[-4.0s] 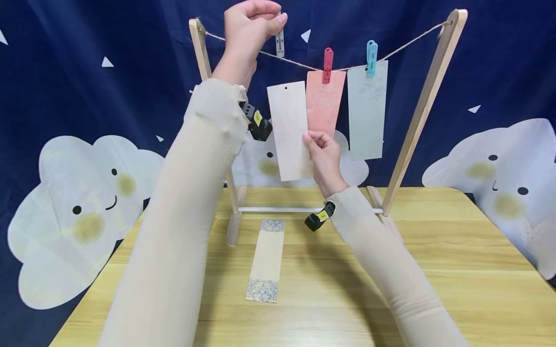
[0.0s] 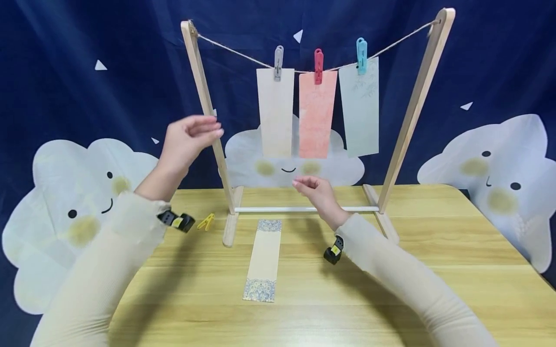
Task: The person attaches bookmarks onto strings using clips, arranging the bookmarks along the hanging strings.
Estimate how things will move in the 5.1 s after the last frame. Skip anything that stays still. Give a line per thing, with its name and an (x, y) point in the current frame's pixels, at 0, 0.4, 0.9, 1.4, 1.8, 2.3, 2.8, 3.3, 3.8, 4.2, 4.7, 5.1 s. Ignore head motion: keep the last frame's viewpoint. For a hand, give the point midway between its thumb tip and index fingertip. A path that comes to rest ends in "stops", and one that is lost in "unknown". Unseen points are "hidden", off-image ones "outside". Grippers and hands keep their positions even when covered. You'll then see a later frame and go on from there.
cream bookmark with patterned ends: (265, 258) (265, 258) (265, 258) (264, 259) (266, 259) (274, 256) (276, 252) (275, 250) (276, 250) (277, 244) (275, 222) (270, 199)
yellow clip: (206, 223) (206, 223) (206, 223) (207, 222) (206, 221) (206, 222) (207, 221) (207, 219) (205, 215) (197, 212) (195, 208) (197, 182)
left hand: (217, 124) (203, 172) (204, 205) (200, 215) (202, 221) (204, 225) (205, 226) (202, 221) (194, 212) (187, 207) (185, 200) (187, 173)
right hand: (292, 182) (282, 207) (275, 232) (273, 242) (271, 242) (274, 249) (276, 249) (279, 249) (281, 240) (282, 234) (284, 218) (282, 200)

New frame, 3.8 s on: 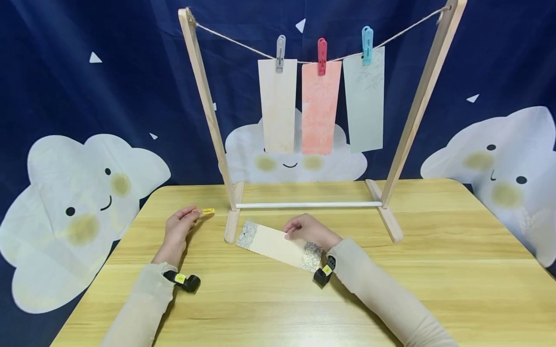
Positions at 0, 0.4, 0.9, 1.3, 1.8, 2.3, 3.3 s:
cream bookmark with patterned ends: (279, 247) (279, 241) (277, 218) (272, 195) (263, 169) (256, 150) hidden
yellow clip: (206, 212) (198, 209) (196, 205) (197, 179) (205, 135) (221, 80) hidden
left hand: (195, 209) (187, 203) (185, 197) (187, 169) (195, 120) (213, 60) unknown
right hand: (283, 236) (284, 231) (286, 215) (284, 197) (277, 173) (270, 156) unknown

